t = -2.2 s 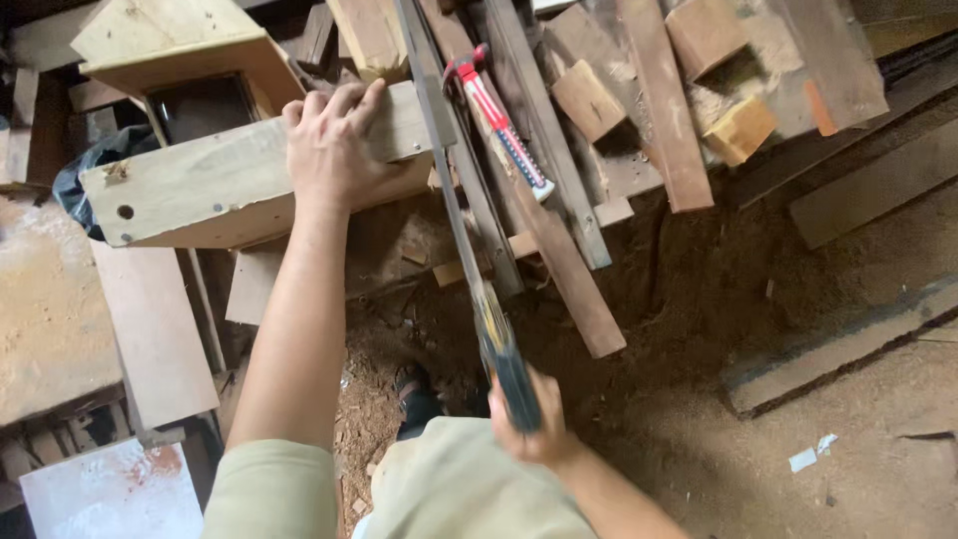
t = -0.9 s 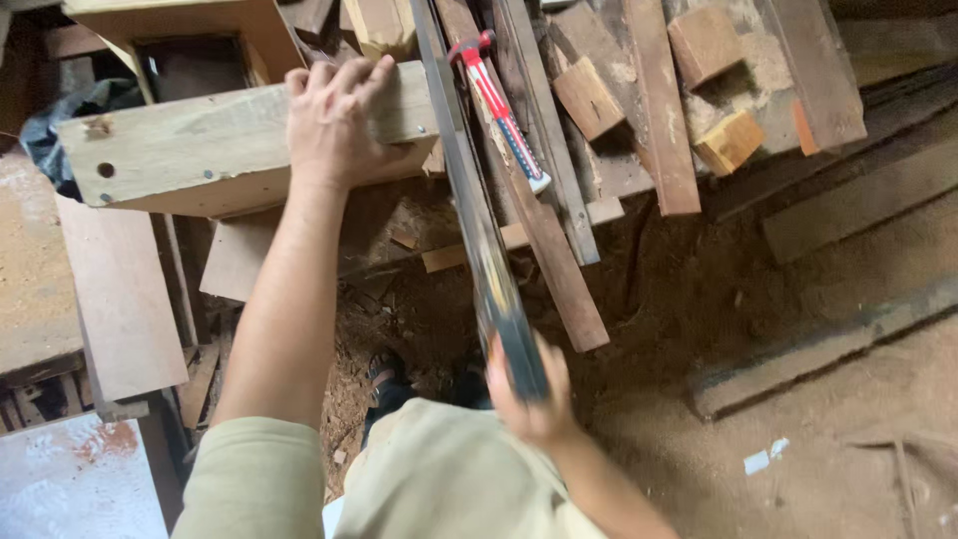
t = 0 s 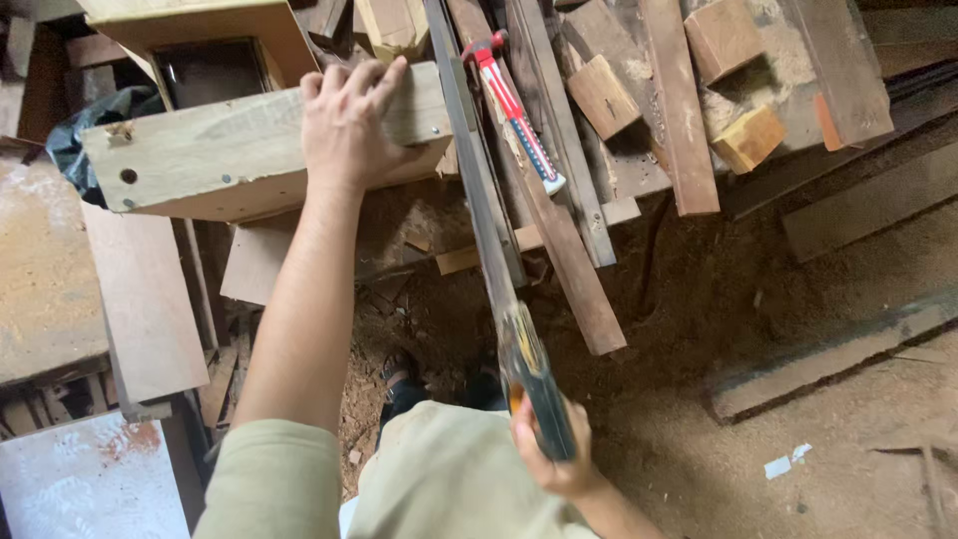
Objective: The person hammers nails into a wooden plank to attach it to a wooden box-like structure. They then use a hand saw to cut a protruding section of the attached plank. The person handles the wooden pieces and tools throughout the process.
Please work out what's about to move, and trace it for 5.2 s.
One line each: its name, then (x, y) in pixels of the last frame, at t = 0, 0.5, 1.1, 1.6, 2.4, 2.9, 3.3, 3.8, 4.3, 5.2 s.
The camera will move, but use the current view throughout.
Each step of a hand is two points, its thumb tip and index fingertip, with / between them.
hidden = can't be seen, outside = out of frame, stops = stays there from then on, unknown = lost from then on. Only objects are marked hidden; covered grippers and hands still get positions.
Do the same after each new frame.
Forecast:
hand saw with dark handle: (491, 258) (490, 253) (491, 250) (492, 246) (483, 182) (481, 178) (480, 202) (495, 235) (517, 319) (518, 303)
wooden box structure with attached plank: (247, 105) (252, 109) (258, 115) (256, 113) (255, 112) (252, 113) (250, 118) (236, 121) (260, 193) (299, 188)
left hand: (385, 130)/(394, 62) (386, 133)/(395, 63) (386, 140)/(392, 68) (386, 124)/(397, 66) (388, 128)/(403, 60) (402, 141)/(393, 65) (413, 150)/(393, 66) (408, 161)/(371, 79) (435, 235)/(412, 166) (441, 243)/(427, 213)
right hand: (514, 413)/(508, 393) (514, 407)/(510, 385) (508, 404)/(504, 381) (517, 395)/(517, 379) (495, 320)/(493, 304) (493, 312)/(491, 305) (493, 335)/(487, 319) (564, 391)/(527, 325) outside/(592, 428) (549, 427)/(556, 407)

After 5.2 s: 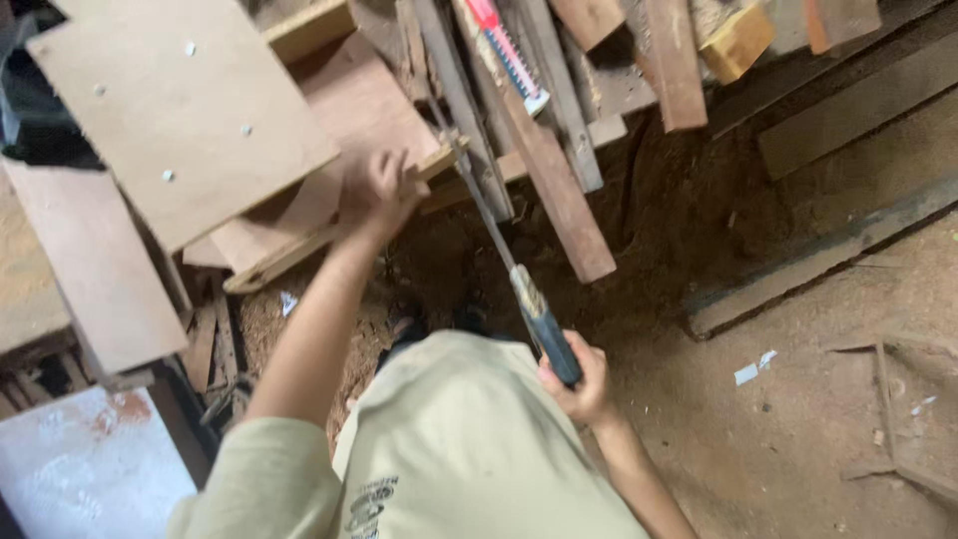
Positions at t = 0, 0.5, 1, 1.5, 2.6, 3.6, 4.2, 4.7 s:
hand saw with dark handle: (503, 247) (510, 239) (526, 217) (520, 217) (526, 213) (528, 204) (511, 198) (508, 209)
wooden box structure with attached plank: (254, 138) (270, 151) (300, 111) (294, 108) (316, 139) (311, 146) (322, 148) (324, 145)
left hand: (417, 189)/(399, 158) (393, 160)/(397, 165) (428, 143)/(428, 133) (422, 151)/(444, 135) (441, 144)/(435, 146) (442, 168)/(434, 160) (458, 174)/(445, 171) (430, 169)/(449, 157)
right hand: (540, 366)/(546, 347) (566, 342)/(574, 335) (571, 346)/(581, 341) (576, 344)/(583, 348) (583, 329)/(594, 332) (562, 304)/(569, 305) (548, 295)/(557, 299) (542, 313)/(550, 317)

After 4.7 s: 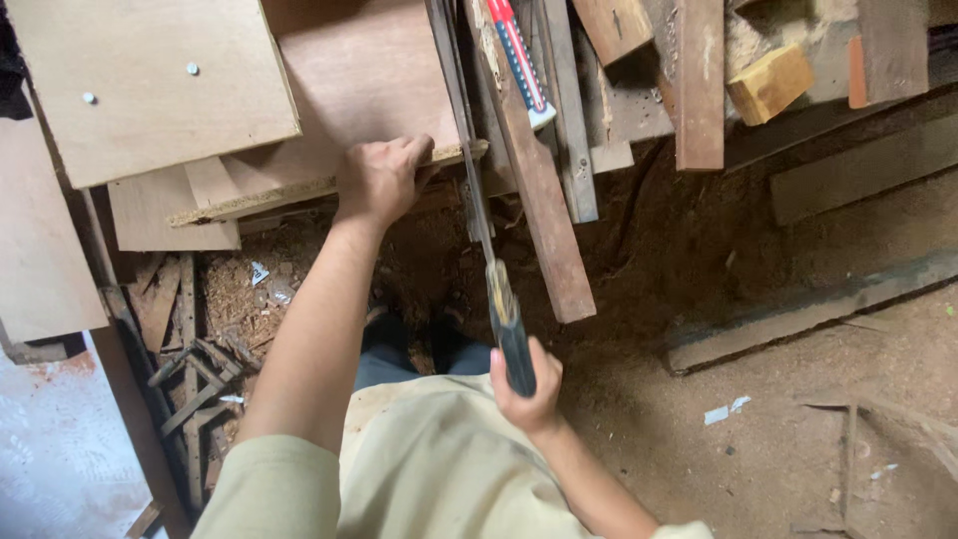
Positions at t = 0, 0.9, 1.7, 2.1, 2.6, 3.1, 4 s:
hand saw with dark handle: (481, 217) (482, 234) (494, 269) (506, 283) (498, 274) (488, 276) (466, 242)
wooden box structure with attached plank: (269, 93) (262, 105) (266, 119) (276, 127) (267, 123) (262, 125) (257, 129)
left hand: (401, 146)/(426, 136) (391, 123)/(425, 127) (389, 144)/(415, 140) (407, 146)/(414, 141) (403, 152)/(416, 146) (402, 146)/(422, 141) (401, 166)/(419, 140)
right hand: (495, 346)/(503, 352) (496, 361)/(509, 373) (519, 402)/(526, 414) (530, 419)/(536, 425) (518, 406)/(523, 407) (506, 415)/(513, 417) (477, 361)/(482, 361)

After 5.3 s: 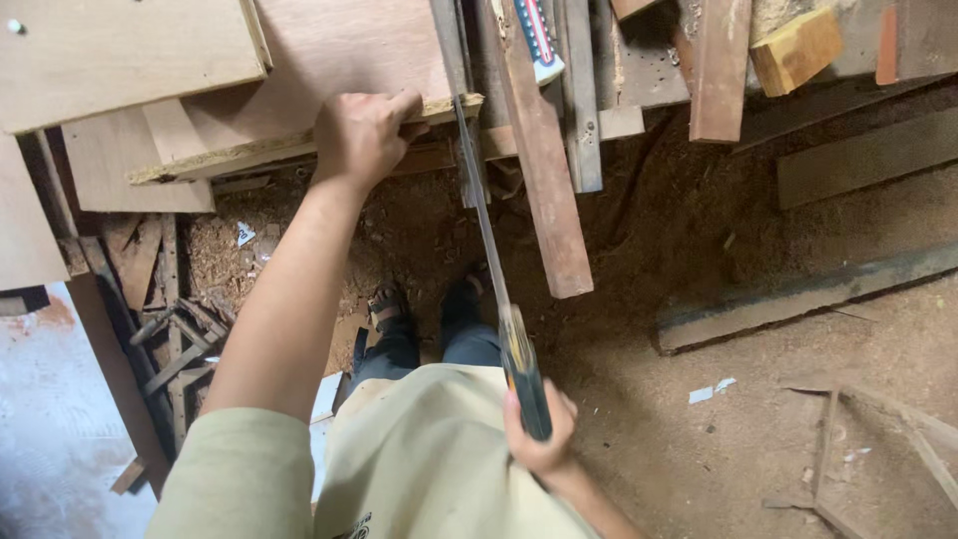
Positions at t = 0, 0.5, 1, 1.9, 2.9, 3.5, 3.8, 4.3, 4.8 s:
hand saw with dark handle: (489, 247) (464, 207) (505, 251) (486, 244) (475, 232) (481, 248) (469, 194) (477, 204) (481, 217)
wooden box structure with attached plank: (247, 72) (245, 103) (255, 103) (254, 84) (245, 72) (238, 69) (244, 67) stops
left hand: (386, 117)/(414, 102) (391, 128)/(424, 114) (386, 111)/(431, 95) (389, 103)/(425, 85) (371, 106)/(402, 89) (371, 118)/(409, 95) (377, 107)/(412, 90) (387, 113)/(422, 89) (379, 102)/(421, 84)
right hand: (503, 385)/(509, 386) (487, 336)/(499, 340) (522, 398)/(526, 400) (502, 376)/(514, 366) (491, 361)/(502, 358) (509, 394)/(516, 395) (483, 325)/(494, 332) (489, 342)/(495, 345) (496, 346)/(505, 348)

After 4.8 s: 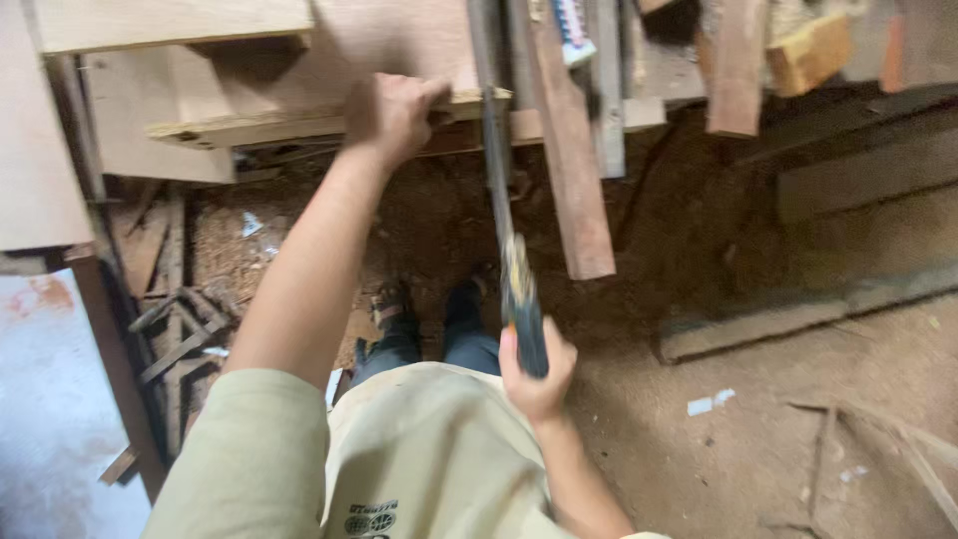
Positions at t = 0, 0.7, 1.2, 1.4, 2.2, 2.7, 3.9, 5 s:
hand saw with dark handle: (501, 210) (492, 212) (491, 199) (510, 259) (492, 183) (493, 180) (495, 223) (495, 238)
wooden box structure with attached plank: (281, 54) (276, 55) (275, 39) (276, 37) (277, 35) (276, 41) (265, 38) (264, 35)
left hand: (405, 95)/(447, 80) (430, 98)/(454, 72) (411, 111)/(428, 86) (426, 117)/(420, 100) (403, 97)/(399, 102) (416, 108)/(413, 100) (415, 102)/(394, 91) (400, 89)/(408, 84)
right hand: (510, 337)/(520, 339) (495, 340)/(505, 335) (498, 335)/(506, 339) (530, 413)/(537, 414) (494, 323)/(504, 327) (497, 318)/(508, 315) (511, 371)/(519, 366) (512, 381)/(516, 381)

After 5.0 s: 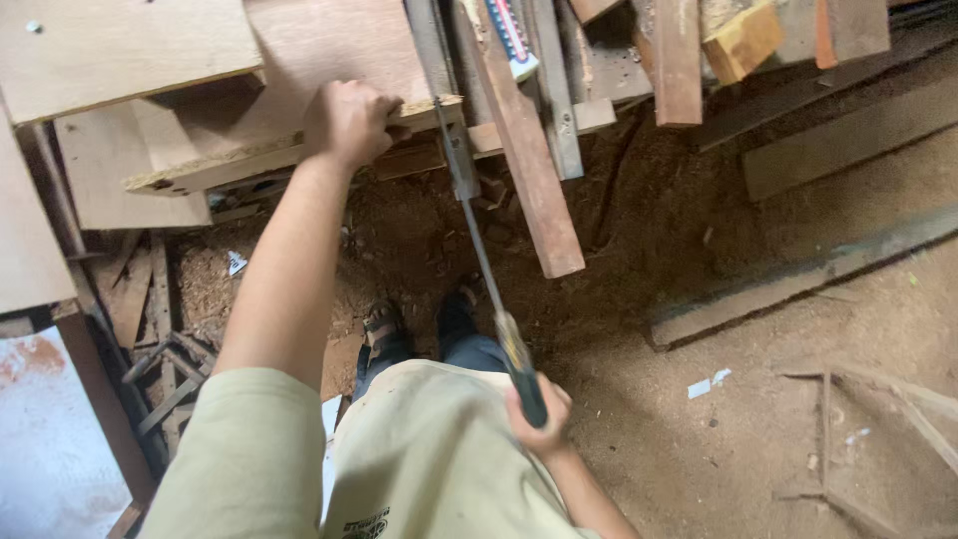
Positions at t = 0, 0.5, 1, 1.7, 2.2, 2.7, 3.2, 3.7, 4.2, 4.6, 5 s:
hand saw with dark handle: (479, 247) (479, 239) (473, 222) (495, 252) (489, 246) (484, 246) (483, 250) (472, 233) (468, 218) (458, 198) (481, 236)
left hand: (376, 114)/(384, 109) (385, 122)/(378, 113) (390, 124)/(371, 114) (384, 128)/(372, 116) (376, 123)/(371, 112) (385, 131)/(374, 109) (381, 128)/(365, 110) (387, 132)/(375, 110) (371, 128)/(356, 114) (381, 127)/(369, 115) (373, 124)/(367, 116)
right hand: (508, 383)/(512, 383) (508, 376)/(514, 372) (501, 348)/(509, 344) (536, 390)/(541, 388) (536, 386)/(539, 385) (531, 370)/(535, 360) (524, 386)/(527, 380) (509, 360)/(516, 359) (498, 348)/(506, 352) (493, 332)/(501, 334) (525, 372)/(528, 372)

